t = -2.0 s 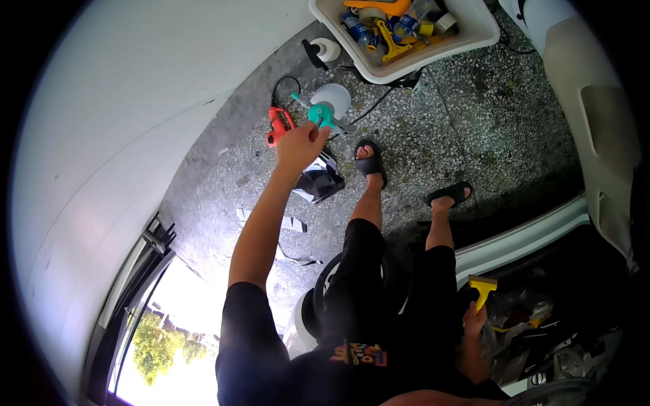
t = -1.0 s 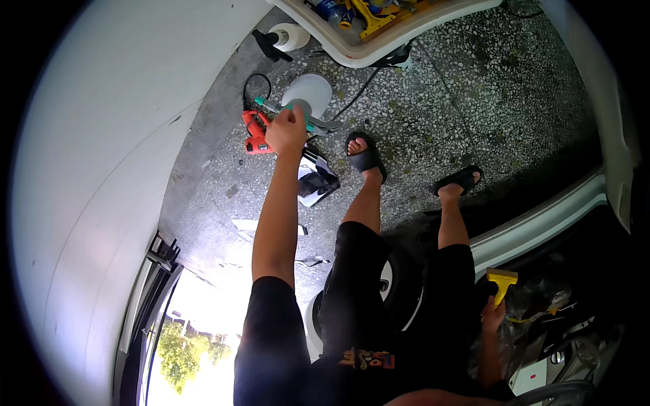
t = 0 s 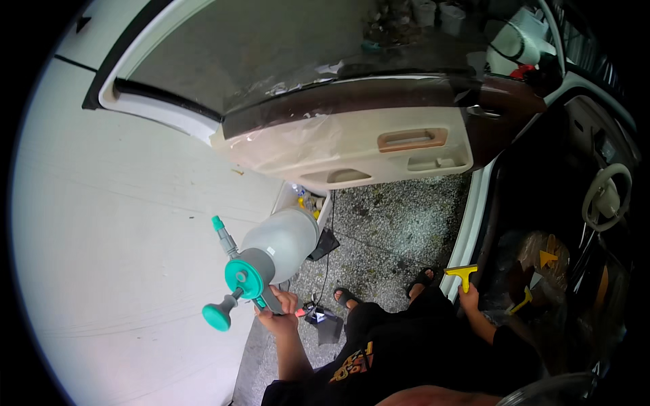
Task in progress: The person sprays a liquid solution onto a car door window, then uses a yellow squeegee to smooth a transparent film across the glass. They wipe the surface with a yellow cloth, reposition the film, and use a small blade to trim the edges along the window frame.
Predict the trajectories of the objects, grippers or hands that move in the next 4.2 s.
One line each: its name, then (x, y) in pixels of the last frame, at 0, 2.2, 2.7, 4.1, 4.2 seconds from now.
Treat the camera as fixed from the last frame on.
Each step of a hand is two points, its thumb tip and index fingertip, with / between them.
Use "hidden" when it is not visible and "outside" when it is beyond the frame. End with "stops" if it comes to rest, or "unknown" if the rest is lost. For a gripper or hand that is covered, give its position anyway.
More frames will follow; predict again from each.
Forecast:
white pump sprayer with teal cap: (272, 252) (526, 199) stops
yellow T-shaped squeegee: (462, 274) (539, 189) (394, 280) (263, 128) (265, 121)
left hand: (265, 304)/(277, 291) (375, 281)/(387, 291) (375, 310)/(383, 308) (301, 95)/(292, 98) (308, 98)/(299, 100)
right hand: (460, 286)/(463, 288) (540, 198)/(542, 194) (403, 285)/(409, 281) (386, 62)/(387, 28) (373, 83)/(370, 45)

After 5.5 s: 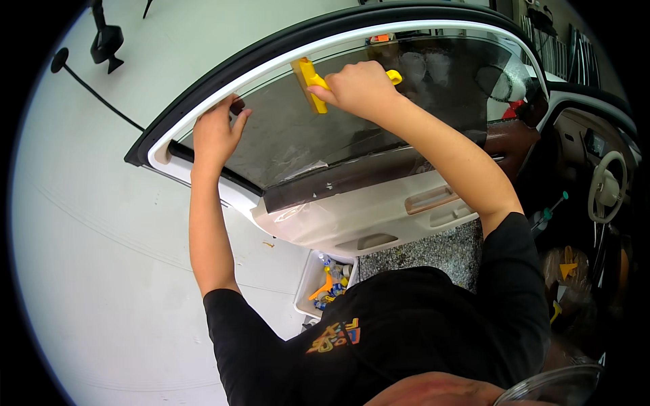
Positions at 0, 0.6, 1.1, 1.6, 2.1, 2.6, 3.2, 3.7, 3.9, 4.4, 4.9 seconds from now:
yellow T-shaped squeegee: (314, 84) (506, 65) (496, 86) (322, 110) (496, 92) (495, 108) (294, 137) (288, 156) (300, 134) (223, 160) (289, 102)
left hand: (249, 111)/(238, 102) (227, 125)/(216, 118) (233, 122)/(223, 114) (237, 116)/(227, 112) (214, 131)/(205, 127) (228, 124)/(218, 117) (251, 103)/(242, 96) (250, 109)/(240, 101) (144, 125)/(148, 119) (149, 108)/(156, 130) (148, 112)/(154, 130)
right hand: (315, 92)/(348, 94) (497, 67)/(508, 78) (487, 95)/(500, 103) (329, 130)/(350, 129) (488, 100)/(499, 106) (491, 117)/(501, 121) (300, 135)/(323, 134) (256, 169)/(271, 167) (316, 131)/(340, 134) (230, 159)/(257, 158) (312, 91)/(338, 100)

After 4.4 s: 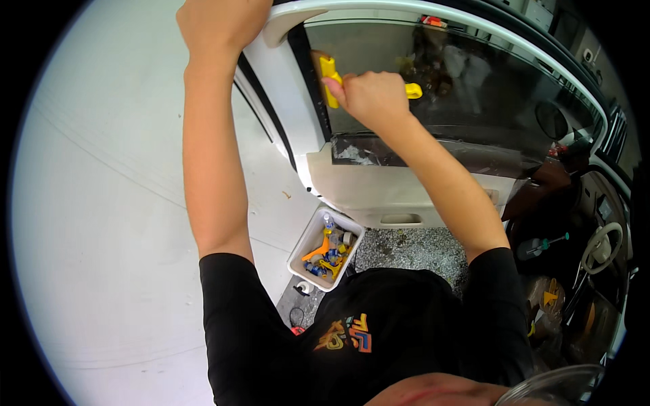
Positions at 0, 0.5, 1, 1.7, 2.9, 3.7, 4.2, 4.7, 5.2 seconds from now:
yellow T-shaped squeegee: (331, 81) (468, 66) (326, 50) (330, 59) (457, 208) (541, 309) (540, 316) stops
yellow triangular scraper: (549, 298) (549, 298) (549, 298) (549, 298) (549, 298) (549, 298) (556, 298) (475, 267) (408, 224)
left hand: outside outside outside outside (195, 2)/outside (438, 297)/(433, 293) (487, 305)/(483, 302) (474, 281)/(468, 285) (409, 237)/(407, 234)
right hand: (328, 84)/(359, 96) (473, 65)/(479, 84) (324, 49)/(362, 65) (325, 63)/(360, 73) (445, 219)/(448, 222) (536, 313)/(544, 309) (550, 302)/(551, 302) (511, 302)/(512, 290) (510, 227)/(507, 219)

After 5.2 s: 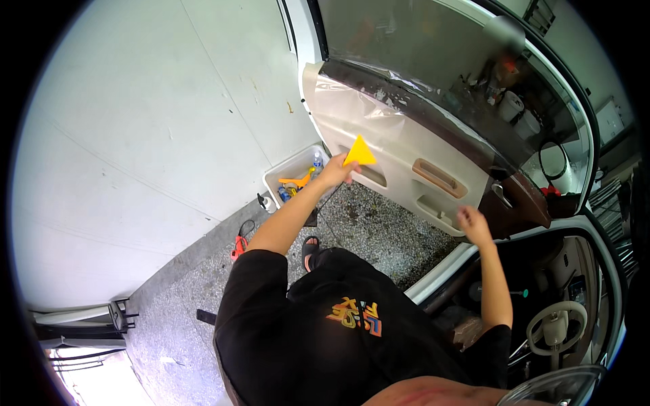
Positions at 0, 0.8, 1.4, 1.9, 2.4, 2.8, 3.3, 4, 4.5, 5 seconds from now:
yellow triangular scraper: (360, 153) (352, 49) (348, 17) outside (314, 160) (315, 192) (317, 228) (532, 292) (520, 168) (477, 103)
yellow cloth: (483, 356) (483, 356) (483, 356) (483, 356) (483, 356) (483, 356) (480, 360) (542, 300) (520, 225) (435, 126)
left hand: (355, 163)/(356, 163) (348, 50)/(360, 54) (341, 18)/(356, 22) outside (311, 161)/(306, 161) (257, 212)/(247, 210) (327, 233)/(318, 231) (518, 304)/(517, 295) (519, 213)/(509, 196) (470, 140)/(454, 119)
right hand: (459, 217)/(459, 210) outside outside outside (385, 99)/(391, 76) (394, 312)/(402, 307) (468, 364)/(467, 368) (534, 314)/(534, 314) (508, 229)/(503, 224) (443, 155)/(447, 158)

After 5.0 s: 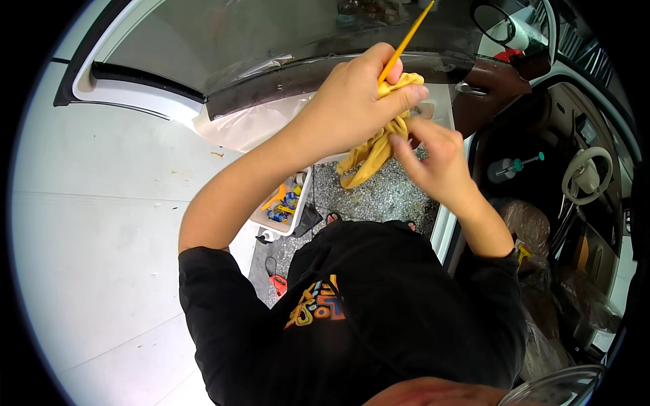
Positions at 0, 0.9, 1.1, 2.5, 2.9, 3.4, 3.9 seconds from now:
yellow cloth: (380, 140) (433, 152) (434, 167) (160, 40) (220, 24) outside outside
left hand: (428, 102)/(388, 85) (390, 102)/(403, 102) (405, 110)/(414, 107) (142, 41)/(151, 34) (192, 3)/outside outside outside
right hand: (402, 134)/(408, 131) (394, 83)/(392, 76) (352, 79)/(359, 74) (377, 131)/(372, 139) (397, 195)/(394, 199) (414, 187)/(409, 188) (431, 193)/(426, 195)

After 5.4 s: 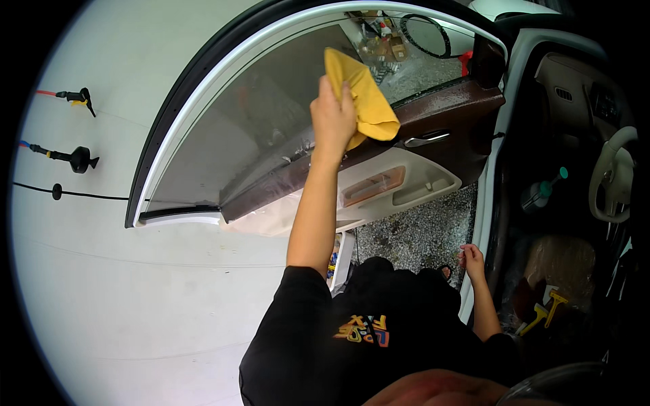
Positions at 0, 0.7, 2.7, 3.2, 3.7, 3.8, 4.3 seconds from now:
white pump sprayer with teal cap: (536, 196) (536, 196) (536, 196) (536, 196) (536, 196) (536, 196) (496, 213)
yellow cloth: (362, 98) (533, 274) (549, 295) stops
left hand: (353, 76)/(347, 74) (428, 256)/(435, 246) unknown
right hand: (465, 246)/(460, 248) (533, 261)/(533, 262) unknown

